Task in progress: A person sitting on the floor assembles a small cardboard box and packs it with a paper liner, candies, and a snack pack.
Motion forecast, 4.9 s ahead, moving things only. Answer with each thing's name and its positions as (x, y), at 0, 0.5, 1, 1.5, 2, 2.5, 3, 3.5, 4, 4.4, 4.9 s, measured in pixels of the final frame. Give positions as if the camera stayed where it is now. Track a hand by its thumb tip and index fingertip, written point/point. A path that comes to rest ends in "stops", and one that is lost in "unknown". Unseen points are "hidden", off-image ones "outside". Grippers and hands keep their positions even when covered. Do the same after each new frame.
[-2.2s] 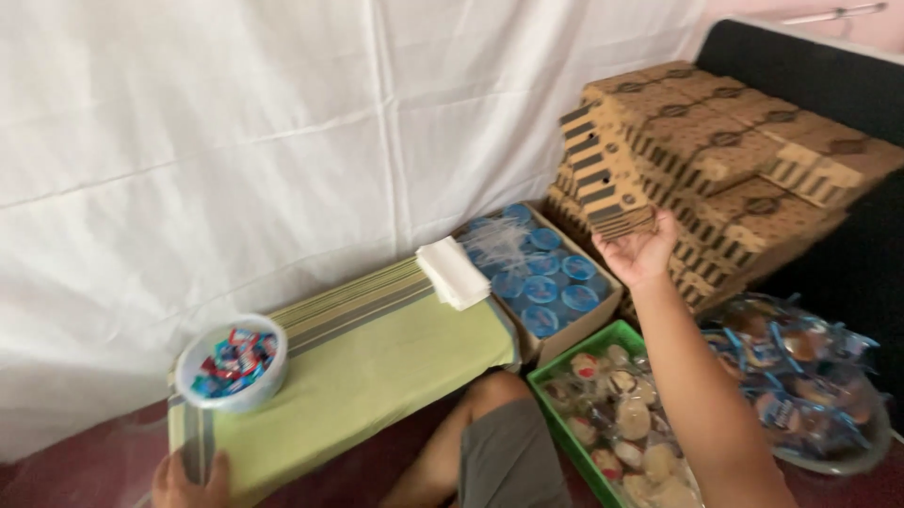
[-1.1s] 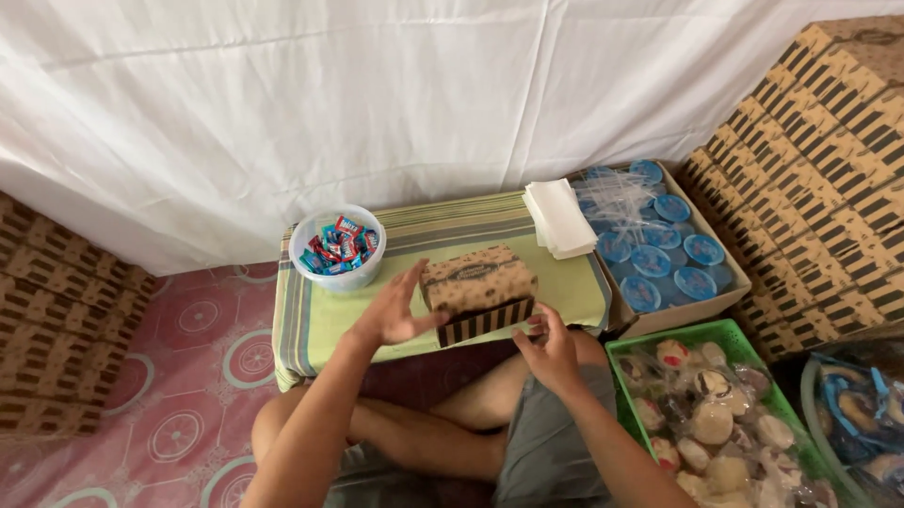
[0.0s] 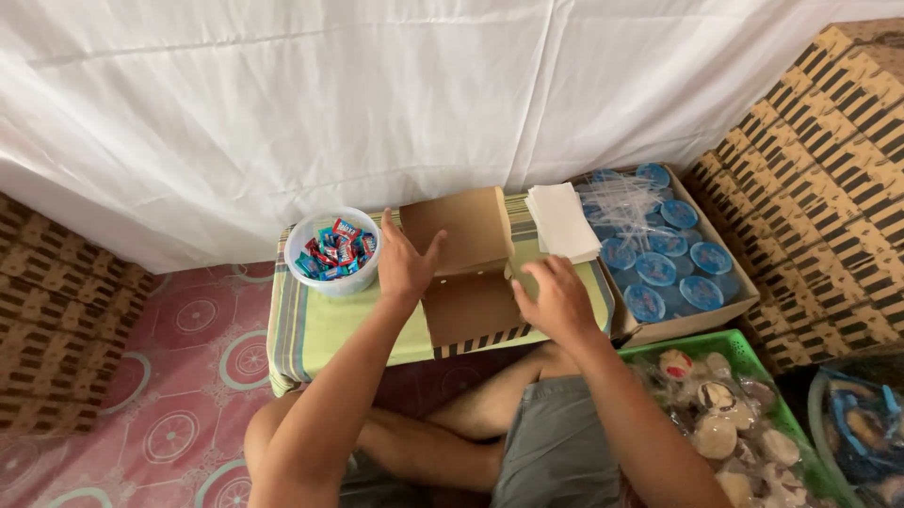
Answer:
white paper liner sheet: hidden hidden hidden hidden hidden hidden hidden hidden (564, 220) (567, 219) (543, 259)
left hand: (442, 235)/(385, 213) (442, 275)/(445, 279) (446, 275)/(447, 261) (419, 259)/(419, 270) (418, 258)/(416, 260) (433, 273)/(433, 269) (428, 281)/(397, 263) (449, 342)/(393, 280) (444, 354)/(403, 304) (441, 353)/(402, 303) (455, 369)/(433, 342)
right hand: (513, 283)/(524, 273) (487, 266)/(480, 262) (486, 265)/(483, 268) (498, 247)/(502, 242) (504, 246)/(512, 228) (487, 267)/(480, 265) (517, 256)/(527, 246) (508, 282)/(507, 272) (594, 241)/(603, 238) (595, 241)/(601, 235) (582, 276)/(579, 267)

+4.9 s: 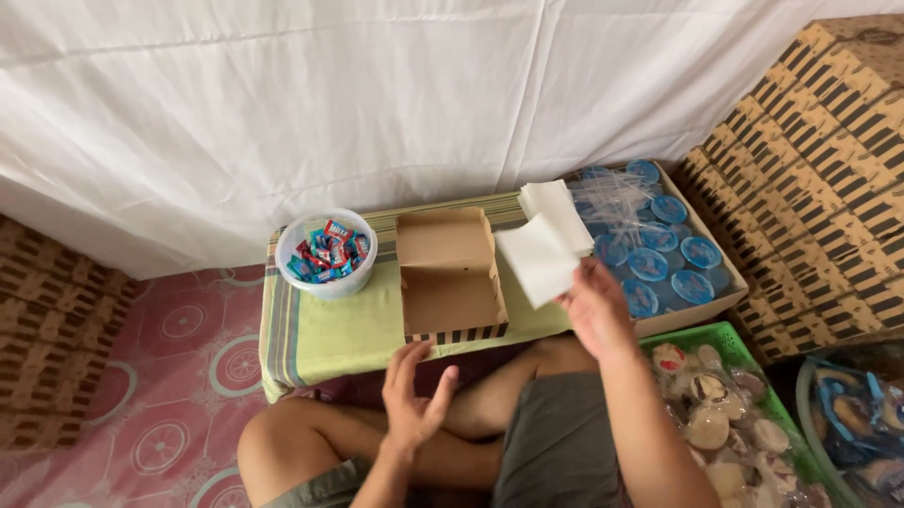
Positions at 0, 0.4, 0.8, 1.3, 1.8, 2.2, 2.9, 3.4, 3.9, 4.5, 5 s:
white paper liner sheet: (538, 260) (463, 350) (467, 387) (470, 370) (469, 372) (464, 388) (493, 381) (486, 367) (492, 375) (483, 390) (486, 374)
left hand: (451, 370)/(429, 344) (455, 368)/(465, 363) (473, 399)/(474, 383) (446, 392)/(442, 371) (440, 393)/(433, 370) (457, 396)/(446, 376) (513, 479)/(506, 398) (438, 393)/(450, 371) (463, 407)/(439, 387) (452, 401)/(461, 405) (416, 388)/(438, 390)
right hand: (577, 276)/(574, 267) (518, 378)/(528, 353) (481, 425)/(483, 384) (520, 388)/(506, 392) (525, 383)/(508, 367) (495, 406)/(499, 411) (512, 392)/(497, 379) (525, 384)/(505, 364) (514, 388)/(504, 366) (521, 392)/(500, 381) (528, 388)/(522, 378)

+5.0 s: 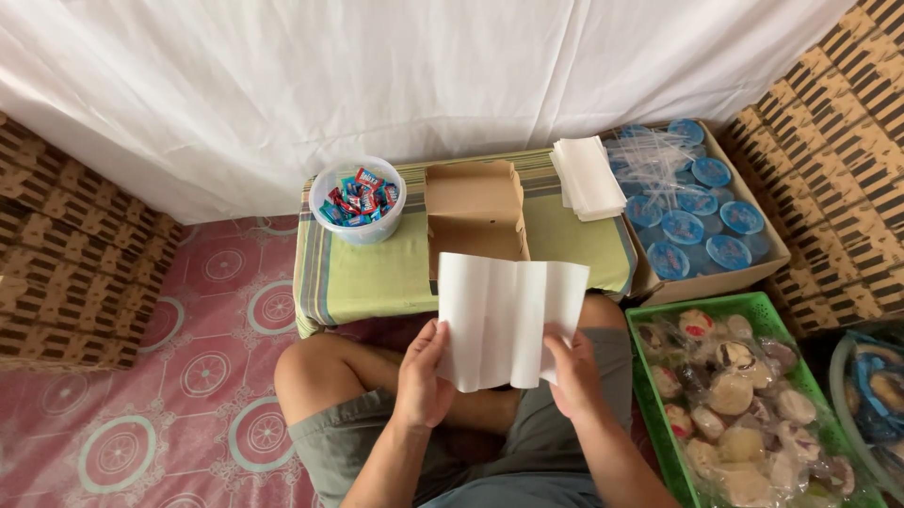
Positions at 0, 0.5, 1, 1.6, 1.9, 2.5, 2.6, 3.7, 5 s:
white paper liner sheet: (508, 320) (493, 317) (476, 333) (510, 319) (506, 327) (485, 343) (481, 343) (492, 348) (487, 354)
left hand: (440, 326)/(460, 329) (404, 337)/(423, 324) (401, 342)/(417, 332) (419, 334)/(443, 325) (460, 345)/(429, 306) (462, 345)/(474, 328) (461, 345)/(475, 327) (462, 348)/(479, 342) (478, 357)/(467, 337)
right hand: (549, 338)/(543, 328) (564, 318)/(577, 299) (565, 318)/(548, 301) (572, 320)/(571, 304) (569, 317)/(577, 303) (530, 349)/(528, 327) (502, 363)/(508, 334) (547, 329)/(532, 323) (528, 347)/(531, 320)

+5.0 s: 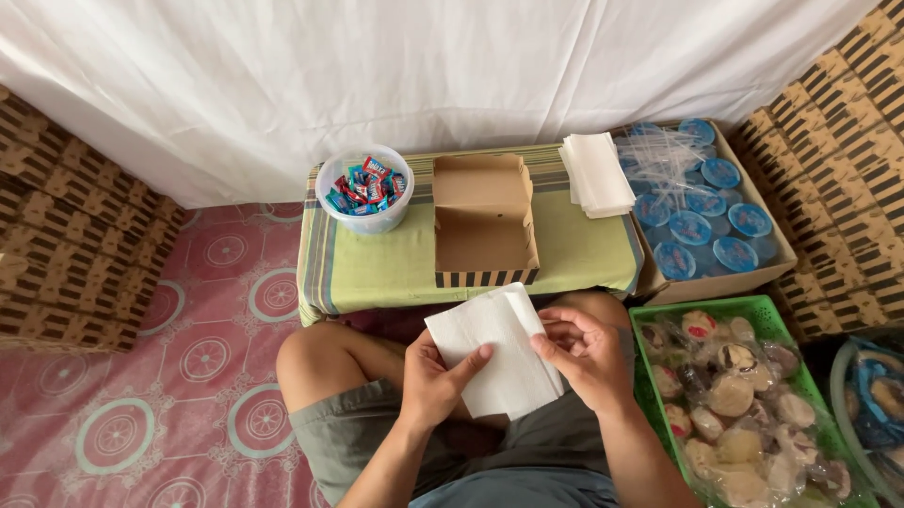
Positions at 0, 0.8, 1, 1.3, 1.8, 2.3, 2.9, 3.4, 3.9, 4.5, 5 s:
left hand: (486, 354)/(474, 333) (482, 347)/(471, 330) (482, 347)/(471, 332) (476, 348)/(464, 329) (480, 347)/(461, 329) (468, 342)/(455, 330) (464, 341)/(453, 330) (463, 342)/(451, 329) (467, 345)/(454, 327) (490, 357)/(480, 334) (474, 348)/(477, 338)
right hand: (535, 345)/(539, 318) (547, 331)/(545, 318) (544, 332)/(547, 314) (541, 334)/(544, 313) (546, 328)/(548, 314) (548, 327)/(549, 315) (550, 326)/(548, 319) (557, 322)/(553, 323) (547, 331)/(554, 324) (502, 358)/(497, 341) (524, 346)/(541, 302)

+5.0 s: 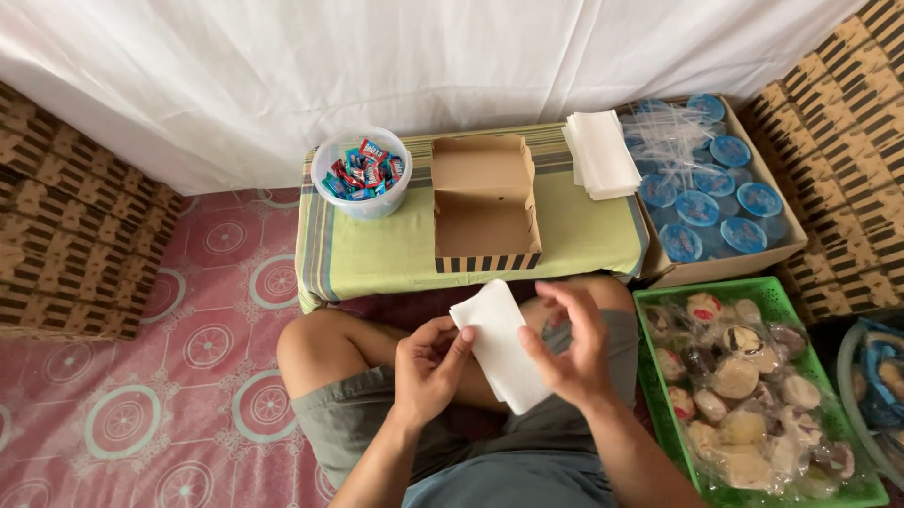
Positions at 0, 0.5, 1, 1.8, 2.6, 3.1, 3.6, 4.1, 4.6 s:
white paper liner sheet: (501, 346) (492, 348) (495, 341) (461, 346) (498, 343) (500, 358) (500, 354) (508, 357) (543, 309)
left hand: (470, 336)/(474, 325) (479, 341)/(475, 325) (486, 349)/(486, 327) (449, 312)/(439, 281) (493, 354)/(487, 316) (478, 333)/(466, 304) (493, 349)/(473, 303) (487, 358)/(480, 314) (468, 377)/(465, 326)
right hand: (521, 333)/(539, 288) (511, 327)/(506, 318) (515, 324)/(511, 322) (515, 374)/(515, 373) (515, 321)/(516, 328) (504, 335)/(506, 335) (503, 330)/(500, 325) (519, 312)/(519, 306) (567, 290)/(567, 290)

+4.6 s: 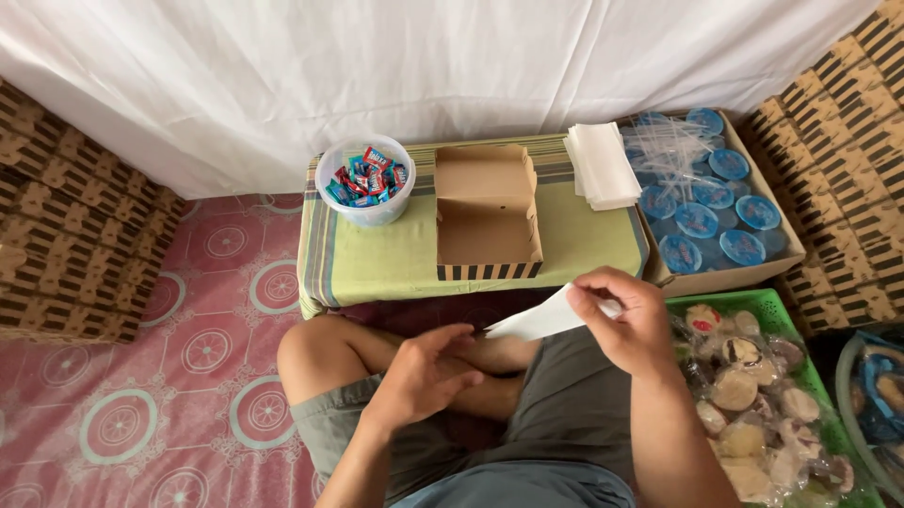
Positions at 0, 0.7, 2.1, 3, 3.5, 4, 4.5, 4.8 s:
white paper liner sheet: (548, 315) (486, 336) (497, 243) (485, 240) (485, 240) (475, 243) (490, 236) (505, 239)
left hand: (472, 382)/(469, 331) (502, 349)/(490, 326) (477, 279)/(448, 255) (449, 213)/(462, 195) (456, 204)/(471, 189) (450, 215)/(473, 184) (455, 212)/(477, 184) (504, 210)/(529, 178)
right hand: (572, 297)/(572, 297) (491, 371)/(511, 312) (522, 221)/(520, 211) (502, 213)/(503, 200) (508, 214)/(505, 192) (478, 234)/(489, 213) (457, 305)/(485, 269) (458, 306)/(483, 269)

